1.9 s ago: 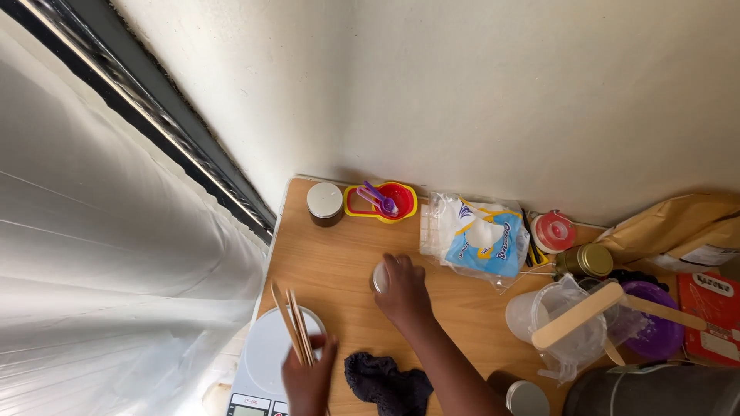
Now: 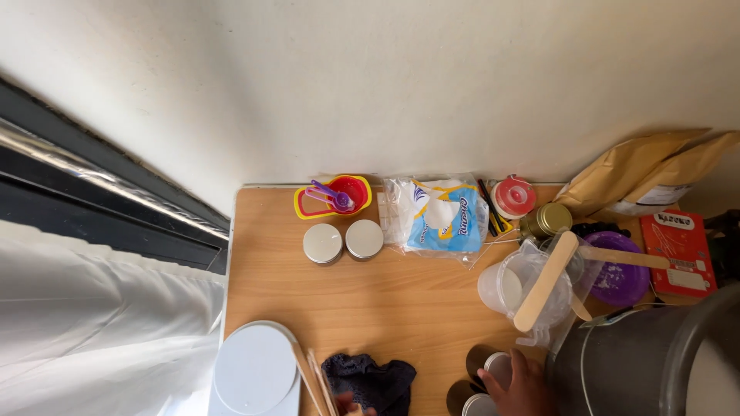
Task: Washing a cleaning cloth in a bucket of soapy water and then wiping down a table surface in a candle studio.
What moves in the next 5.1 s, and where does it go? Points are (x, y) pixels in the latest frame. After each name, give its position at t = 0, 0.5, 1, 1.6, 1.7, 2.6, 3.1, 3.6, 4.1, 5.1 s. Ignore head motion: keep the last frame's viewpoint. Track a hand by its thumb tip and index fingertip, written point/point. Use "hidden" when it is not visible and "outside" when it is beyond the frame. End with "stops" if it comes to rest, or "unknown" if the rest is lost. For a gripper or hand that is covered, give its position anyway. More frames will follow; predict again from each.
dark jar with silver lid: (491, 367) (384, 289) (383, 279) (383, 279) (384, 279) (370, 277) stops
dark jar with silver lid: (472, 402) (467, 398) (462, 395) (326, 298) (328, 286) stops
bunch of wooden stir sticks: hidden hidden (326, 403) (306, 345) (301, 341) (331, 377) (350, 378) (273, 275) (290, 256) (286, 267)
dark cleaning cloth: (370, 382) (370, 382) (370, 382) (370, 382) (370, 382) (370, 382) (370, 382) (370, 382) (370, 382) (381, 355)
right hand: (480, 375)/(512, 352) (374, 306)/(383, 265) (471, 381)/(465, 377) (319, 322)/(323, 275) (354, 288)/(358, 267) (365, 382)/(361, 365) (373, 407)/(377, 377) (395, 403)/(388, 382) (408, 398)/(398, 382) (385, 344)/(382, 313)

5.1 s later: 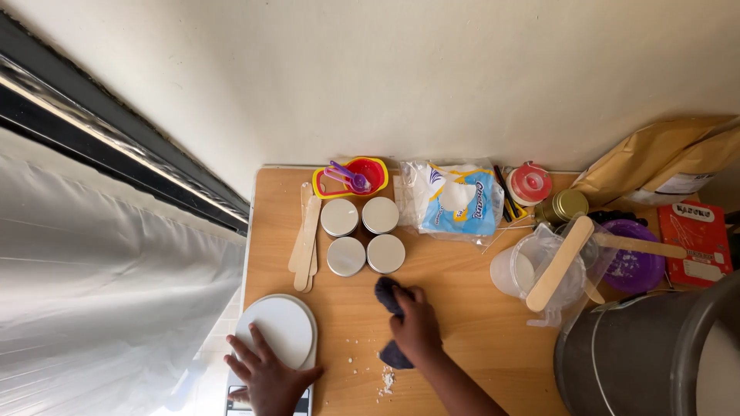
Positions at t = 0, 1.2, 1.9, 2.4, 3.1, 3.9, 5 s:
dark cleaning cloth: (395, 324) (325, 338) (336, 348) (370, 335) (416, 384) (424, 401) (405, 414)
white digital kitchen scale: (275, 354) (252, 364) (270, 359) (269, 345) (268, 336) (259, 330) (267, 338)
left hand: (325, 371)/(247, 327) (276, 381)/(237, 314) (297, 380)/(253, 309) (304, 372)/(266, 296) (305, 360)/(268, 290) (303, 342)/(228, 298) (312, 364)/(232, 325)
right hand: (398, 316)/(395, 287) (331, 316)/(306, 304) (371, 321)/(340, 328) (376, 307)/(356, 288) (425, 361)/(415, 332) (423, 363)/(403, 333) (395, 366)/(376, 340)

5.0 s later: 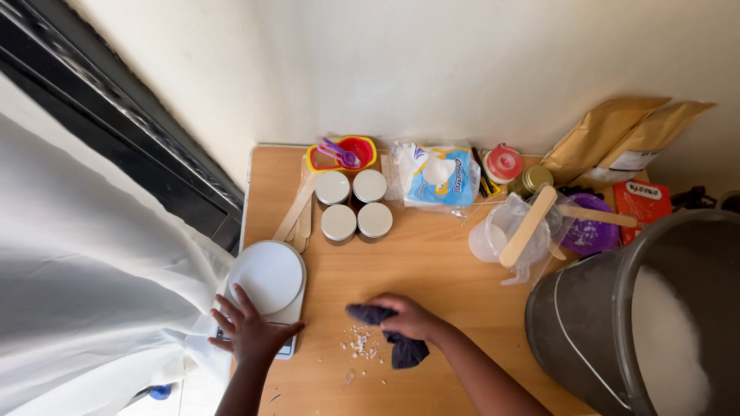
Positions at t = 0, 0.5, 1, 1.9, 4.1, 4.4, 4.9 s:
dark cleaning cloth: (395, 333) (399, 349) (545, 363) (637, 323) (638, 320) (612, 317) (609, 306)
left hand: (306, 325)/(231, 288) (361, 348)/(382, 354) (374, 359)/(384, 356) (725, 308)/(706, 308) (620, 276)/(603, 286) (585, 285)/(592, 285) (605, 270)/(578, 273)
right hand: (384, 326)/(366, 304) (409, 344)/(389, 352) (559, 353)/(523, 345) (623, 320)/(618, 314) (661, 300)/(642, 293) (643, 298)/(626, 286) (607, 302)/(606, 294)

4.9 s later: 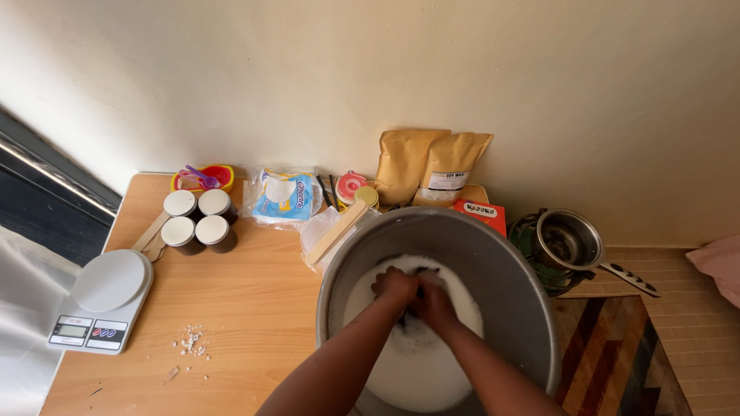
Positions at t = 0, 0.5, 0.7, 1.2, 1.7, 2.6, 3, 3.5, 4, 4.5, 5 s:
dark cleaning cloth: (414, 300) (411, 311) (413, 315) (424, 300) (408, 320) (417, 298) (413, 321) (422, 294) (431, 307) (436, 295) (461, 278)
left hand: (407, 268)/(395, 274) (375, 321)/(381, 308) (382, 318)/(388, 305) (417, 281)/(415, 286) (405, 280)/(393, 280) (407, 270)/(379, 273) (404, 275)/(389, 274) (411, 243)/(404, 257) (446, 253)/(441, 266) (493, 269)/(479, 247) (423, 270)/(409, 266)
right hand: (409, 296)/(414, 290) (424, 299)/(437, 284) (418, 294)/(408, 284) (430, 266)/(416, 279) (400, 334)/(409, 309) (416, 262)/(413, 276) (419, 320)/(417, 303) (428, 267)/(424, 255) (434, 281)/(433, 273) (458, 271)/(448, 251) (536, 249)/(532, 239)

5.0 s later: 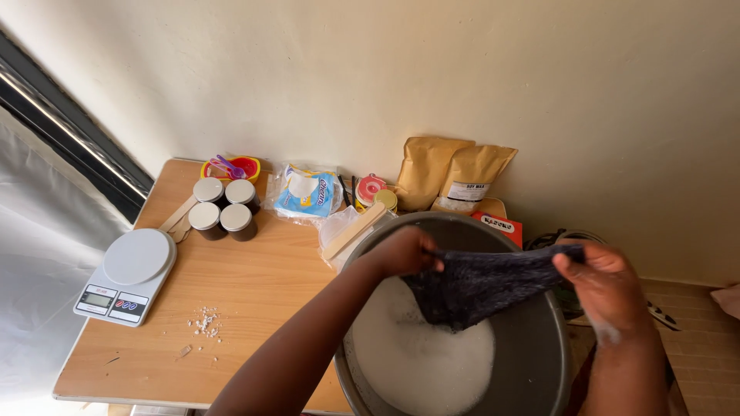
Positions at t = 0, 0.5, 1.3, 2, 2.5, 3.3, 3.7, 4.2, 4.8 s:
dark cleaning cloth: (480, 283) (442, 303) (453, 317) (473, 283) (445, 298) (453, 318) (439, 293) (456, 312) (452, 308)
left hand: (442, 272)/(429, 267) (425, 297)/(430, 290) (488, 303)/(497, 284) (484, 318)/(477, 269) (458, 303)/(465, 310) (431, 320)/(437, 321) (451, 307)/(447, 306) (462, 336)/(449, 331) (441, 316)/(437, 315)
right hand: (558, 260)/(554, 250) (432, 318)/(430, 309) (460, 300)/(463, 263) (483, 279)/(484, 259) (458, 312)/(463, 267) (467, 339)/(461, 329) (461, 303)/(449, 275) (473, 311)/(457, 300) (466, 328)/(463, 319)

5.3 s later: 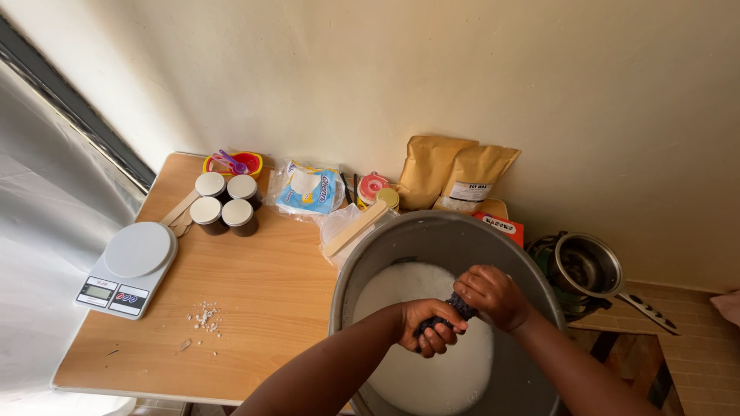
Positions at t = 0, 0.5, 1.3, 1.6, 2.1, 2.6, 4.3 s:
dark cleaning cloth: (456, 310) (446, 304) (448, 298) (458, 288) (469, 291) (457, 284) (474, 323)
left hand: (462, 328)/(453, 325) (442, 316)/(440, 317) (428, 308)/(427, 298) (446, 311)/(440, 284) (442, 268)/(422, 282) (470, 228)/(464, 248) (457, 264)/(480, 281)
right hand: (459, 291)/(455, 288) (465, 306)/(458, 304) (459, 303)/(456, 274) (461, 276)/(462, 275) (496, 293)/(499, 254) (465, 318)/(489, 265) unknown

